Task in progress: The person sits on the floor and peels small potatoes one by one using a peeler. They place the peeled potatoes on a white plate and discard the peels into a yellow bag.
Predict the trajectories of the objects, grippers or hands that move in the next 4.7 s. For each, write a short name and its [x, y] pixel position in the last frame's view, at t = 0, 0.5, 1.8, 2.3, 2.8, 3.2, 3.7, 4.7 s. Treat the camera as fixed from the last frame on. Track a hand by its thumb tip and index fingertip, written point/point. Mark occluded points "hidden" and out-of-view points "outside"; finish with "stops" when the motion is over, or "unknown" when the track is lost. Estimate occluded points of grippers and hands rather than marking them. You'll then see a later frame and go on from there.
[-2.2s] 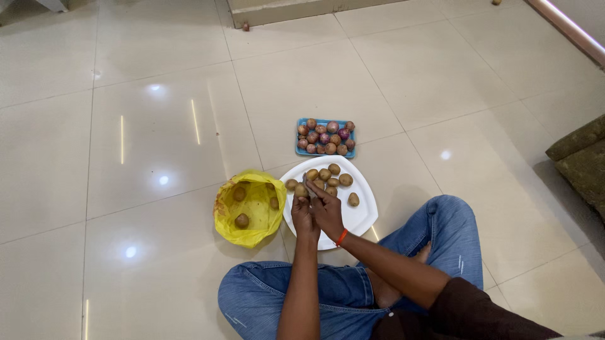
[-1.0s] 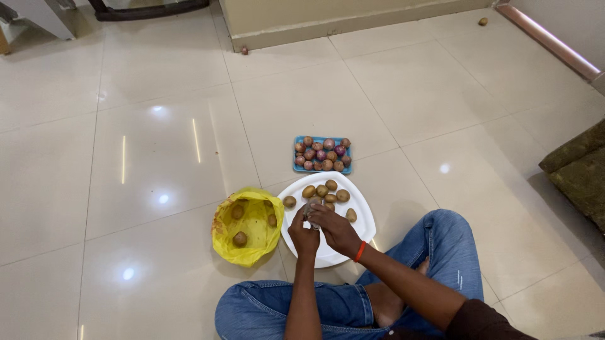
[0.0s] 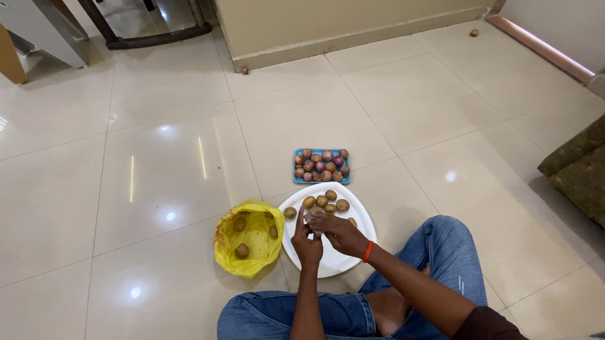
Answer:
gray scrubbing pad: [310, 218] [323, 226] [319, 222] [316, 222] [317, 224] [319, 223] [324, 218] [318, 222]
left hand: [318, 231]/[301, 207] [312, 222]/[299, 210] [312, 223]/[314, 214] [305, 222]/[308, 216] [304, 223]/[312, 220] [314, 221]/[314, 224] [318, 223]/[315, 216] [321, 223]/[314, 212]
right hand: [324, 232]/[311, 226] [331, 229]/[317, 221] [332, 234]/[315, 225] [327, 232]/[312, 222] [327, 233]/[314, 222] [321, 228]/[311, 213] [327, 223]/[317, 211] [330, 228]/[317, 218]

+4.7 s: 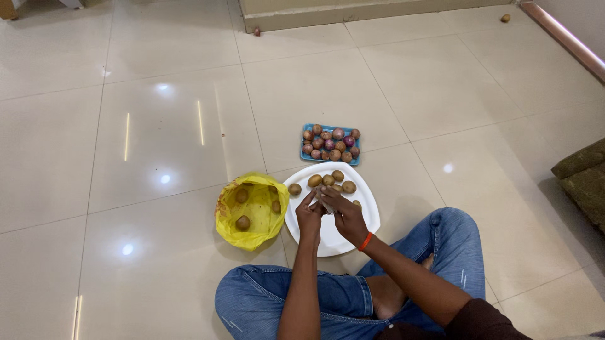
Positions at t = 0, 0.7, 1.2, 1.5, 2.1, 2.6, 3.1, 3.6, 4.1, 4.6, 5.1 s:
gray scrubbing pad: [321, 199] [338, 192] [325, 196] [345, 193] [325, 202] [321, 192] [335, 197] [323, 210] [320, 196] [329, 202] [317, 197]
small round potato: hidden [323, 195] [318, 193] [320, 194] [311, 195] stops
left hand: [322, 201]/[317, 189] [326, 197]/[324, 197] [314, 196]/[319, 187] [321, 197]/[317, 184] [310, 198]/[311, 191] [314, 197]/[313, 192] [310, 198]/[307, 194] [309, 200]/[307, 199] [315, 200]/[313, 196] [308, 198]/[302, 195] [314, 199]/[314, 192]
right hand: [334, 206]/[321, 195] [341, 196]/[332, 184] [336, 211]/[324, 203] [353, 197]/[346, 184] [331, 210]/[321, 198] [325, 197]/[315, 186] [339, 198]/[333, 188] [331, 216]/[317, 205] [328, 199]/[316, 188] [338, 209]/[329, 195] [327, 204]/[317, 191]

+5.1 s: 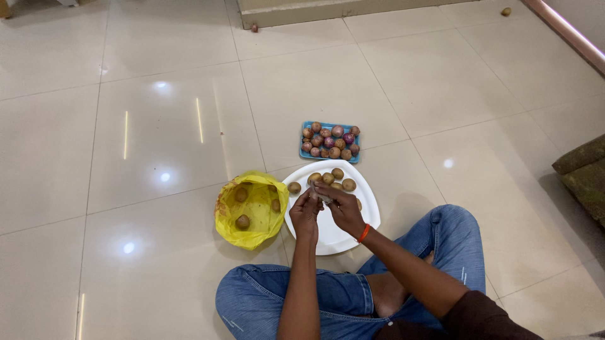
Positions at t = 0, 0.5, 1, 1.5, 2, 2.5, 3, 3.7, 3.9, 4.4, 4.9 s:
gray scrubbing pad: [317, 194] [331, 191] [316, 197] [329, 189] [317, 205] [319, 201] [320, 201] [324, 199] [317, 197] [324, 202] [335, 198]
left hand: [314, 195]/[314, 189] [311, 195]/[308, 194] [310, 198]/[313, 194] [310, 198]/[309, 189] [303, 198]/[306, 196] [316, 200]/[315, 192] [325, 207]/[310, 186] [325, 207]/[309, 188] [316, 203]/[312, 192] stops
right hand: [327, 200]/[317, 188] [335, 194]/[326, 182] [328, 202]/[315, 190] [335, 190]/[326, 179] [325, 211]/[314, 203] [330, 210]/[320, 198] [338, 212]/[321, 203] [332, 206]/[321, 192] [331, 210]/[316, 201] [333, 211]/[322, 195] [341, 201]/[336, 187]

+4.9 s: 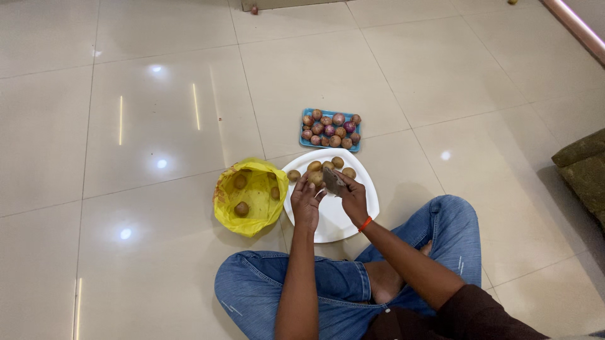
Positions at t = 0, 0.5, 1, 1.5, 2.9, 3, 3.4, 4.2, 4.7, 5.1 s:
gray scrubbing pad: [332, 181] [317, 183] [325, 179] [319, 183] [329, 184] [321, 188] [337, 200] [312, 195] [314, 210] [317, 207]
small round potato: [316, 178] [320, 182] [324, 186] hidden [322, 186] [325, 187] [338, 193] [318, 199] [292, 200] [291, 187]
left hand: [312, 185]/[310, 173] [321, 187]/[313, 173] [324, 196]/[302, 169] [325, 192]/[313, 174] [324, 191]/[314, 184] [324, 196]/[319, 192] [335, 197]/[325, 188] [317, 206]/[313, 195] [287, 199]/[288, 200] [286, 198]/[286, 193]
right hand: [338, 185]/[333, 170] [329, 197]/[317, 187] [333, 186]/[324, 171] [335, 196]/[319, 183] [333, 190]/[325, 176] [333, 197]/[319, 187] [335, 195]/[326, 193] [322, 207]/[311, 193] [324, 208]/[312, 199] [325, 205]/[314, 200]

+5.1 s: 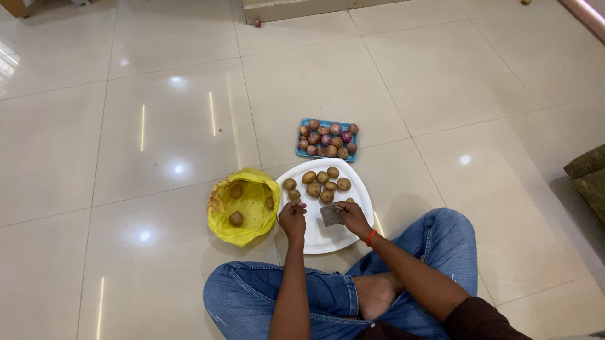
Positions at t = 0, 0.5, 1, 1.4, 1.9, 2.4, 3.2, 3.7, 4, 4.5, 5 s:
gray scrubbing pad: [331, 214] [335, 213] [337, 211] [342, 201] [335, 195] [322, 201] [325, 197] [330, 192] [319, 193] [310, 181] [317, 180]
small oval potato: [269, 202] [266, 202] [264, 194] [296, 199] [323, 198] hidden hidden hidden hidden [300, 195] [308, 195]
left hand: [300, 204]/[301, 200] [272, 205]/[267, 195] [275, 196]/[264, 188] [295, 196]/[296, 186] [318, 195]/[322, 193] [322, 199]/[322, 192] [322, 197]/[322, 190] [326, 197]/[327, 188] [319, 191]/[321, 185] [315, 186]/[302, 169] [316, 186]/[292, 166]
right hand: [339, 212]/[329, 207] [343, 210]/[333, 205] [346, 208]/[336, 204] [352, 198]/[346, 195] [343, 202]/[333, 187] [335, 215]/[320, 206] [338, 212]/[325, 200] [340, 200]/[329, 188] [330, 205]/[316, 197] [328, 185]/[314, 175] [329, 181]/[316, 174]

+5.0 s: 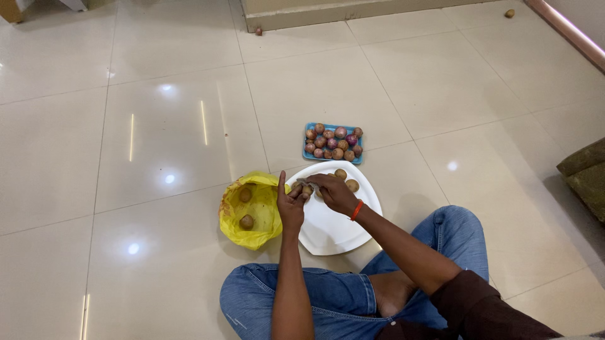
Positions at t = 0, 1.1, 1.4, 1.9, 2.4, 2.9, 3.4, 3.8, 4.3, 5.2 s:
gray scrubbing pad: [308, 185] [310, 189] [309, 193] [317, 188] [321, 188] [324, 189] [318, 189] [318, 201] [317, 188] [323, 194]
small oval potato: [305, 191] hidden hidden hidden [316, 193] [319, 191] [316, 195] [311, 189] hidden hidden
left hand: [307, 191]/[283, 172] [309, 193]/[309, 184] [309, 193]/[309, 184] [314, 192]/[313, 183] [314, 194]/[313, 188] [319, 194]/[316, 185] [320, 197]/[318, 188] [308, 193]/[310, 188] [316, 193]/[316, 188] [322, 196]/[321, 189]
right hand: [320, 186]/[307, 179] [319, 204]/[306, 196] [319, 204]/[305, 195] [326, 196]/[316, 181] [328, 197]/[320, 183] [330, 195]/[322, 179] [329, 194]/[315, 181] [330, 212]/[316, 202] [326, 191]/[314, 180] [328, 196]/[316, 184]

